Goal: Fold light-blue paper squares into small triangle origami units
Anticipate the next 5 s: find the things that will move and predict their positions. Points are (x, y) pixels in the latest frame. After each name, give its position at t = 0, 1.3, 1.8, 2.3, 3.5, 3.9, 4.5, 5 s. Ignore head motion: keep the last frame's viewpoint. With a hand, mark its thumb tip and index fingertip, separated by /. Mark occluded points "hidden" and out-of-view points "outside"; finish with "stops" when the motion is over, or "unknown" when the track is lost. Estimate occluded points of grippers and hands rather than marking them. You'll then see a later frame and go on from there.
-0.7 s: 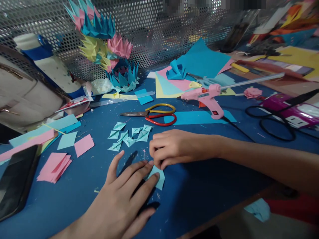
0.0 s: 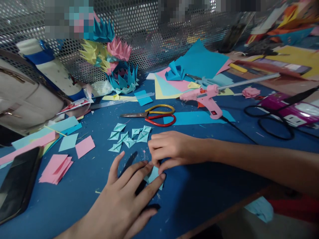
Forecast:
light-blue origami paper: (156, 177) (155, 174) (141, 188) (138, 192) (143, 178) stops
left hand: (154, 199)/(165, 177) (155, 186)/(158, 184) (130, 177)/(135, 194) (119, 190)/(142, 191) (149, 221)/(151, 187) (143, 212)/(152, 187) (155, 233)/(153, 185) (154, 233)/(152, 187)

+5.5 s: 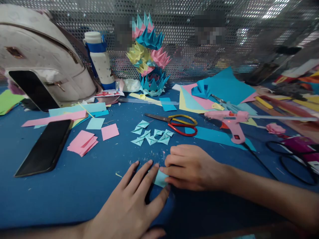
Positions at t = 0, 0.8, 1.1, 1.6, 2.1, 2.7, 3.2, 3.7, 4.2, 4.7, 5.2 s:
light-blue origami paper: (160, 179) (159, 174) (160, 174) (159, 177) (159, 179) (161, 173) (161, 174) (162, 171) stops
left hand: (167, 233)/(171, 186) (170, 226)/(169, 189) (168, 223)/(171, 192) (168, 219)/(173, 199) (169, 222)/(176, 206) (168, 216)/(172, 192) (162, 203)/(162, 188) (161, 203)/(165, 183) (161, 201)/(164, 182) (161, 202)/(166, 182) (167, 211)/(172, 180)
right hand: (166, 179)/(167, 173) (169, 175)/(169, 176) (167, 174)/(153, 162) (160, 173)/(151, 166) (154, 182)/(149, 175) (168, 167)/(163, 169) (170, 175)/(166, 176) (172, 172)/(167, 172) (166, 183)/(166, 181) (171, 177)/(166, 174) (170, 171)/(165, 169)

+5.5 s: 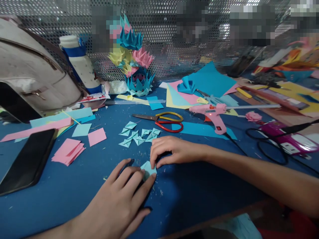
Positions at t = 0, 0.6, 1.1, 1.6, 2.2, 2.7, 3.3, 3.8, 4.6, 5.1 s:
left hand: (153, 207)/(158, 177) (153, 207)/(159, 176) (153, 207)/(160, 176) (153, 208)/(160, 175) (153, 205)/(159, 173) (153, 206)/(158, 174) (150, 202)/(156, 178) (149, 202)/(157, 177) (147, 173)/(142, 165) (145, 171)/(140, 166)
right hand: (156, 169)/(153, 169) (152, 167)/(154, 168) (150, 169)/(153, 168) (148, 169)/(153, 168) (151, 167)/(150, 165) (158, 167)/(151, 165) (153, 167)/(153, 168) (154, 174)/(151, 170) (147, 167)/(146, 161) (147, 170)/(150, 165)

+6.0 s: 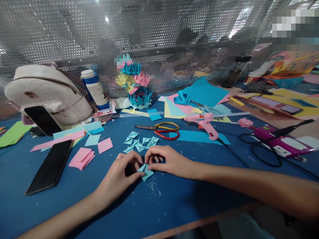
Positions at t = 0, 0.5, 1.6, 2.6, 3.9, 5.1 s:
light-blue origami paper: (146, 172) (149, 174) (150, 171) (150, 174) (150, 185) (151, 174)
left hand: (145, 171)/(143, 166) (149, 165)/(146, 161) (145, 165)/(145, 165) (145, 170)/(149, 174) (145, 166)/(147, 167) (146, 167)/(148, 169)
right hand: (146, 169)/(147, 164) (149, 175)/(157, 173) (151, 164)/(154, 165) (155, 172)/(153, 173) (154, 166)/(155, 169) (152, 176)/(152, 170)

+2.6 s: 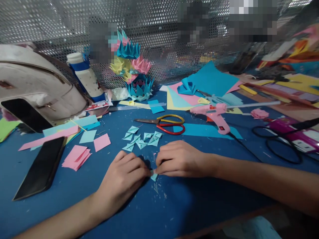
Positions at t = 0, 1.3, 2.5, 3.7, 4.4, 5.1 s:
light-blue origami paper: (154, 175) (154, 187) (155, 174) (156, 170) (156, 166) (159, 170)
left hand: (148, 172)/(153, 176) (148, 166)/(150, 167) (149, 167)/(151, 170) (154, 170)/(151, 175) (156, 183)/(160, 177) (154, 181)/(159, 177)
right hand: (160, 174)/(157, 174) (158, 166)/(160, 169) (157, 179)/(156, 171) (156, 175)/(159, 172) (158, 170)/(159, 167) (159, 171)/(160, 165)

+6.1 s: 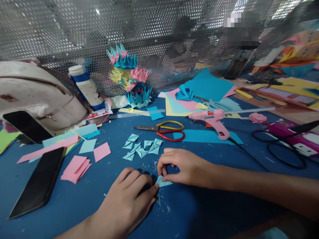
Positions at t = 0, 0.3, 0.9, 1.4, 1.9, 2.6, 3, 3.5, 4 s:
left hand: (155, 192)/(161, 187) (154, 193)/(162, 186) (155, 197)/(161, 186) (152, 198)/(163, 186) (152, 198)/(163, 185) (153, 196)/(164, 185) (152, 194)/(165, 182) (153, 195)/(167, 183) (155, 195)/(164, 187)
right hand: (162, 179)/(162, 177) (164, 180)/(161, 177) (163, 175)/(163, 176) (163, 175)/(164, 177) (164, 174)/(160, 175) (164, 176)/(164, 180) (165, 178)/(165, 181) stops

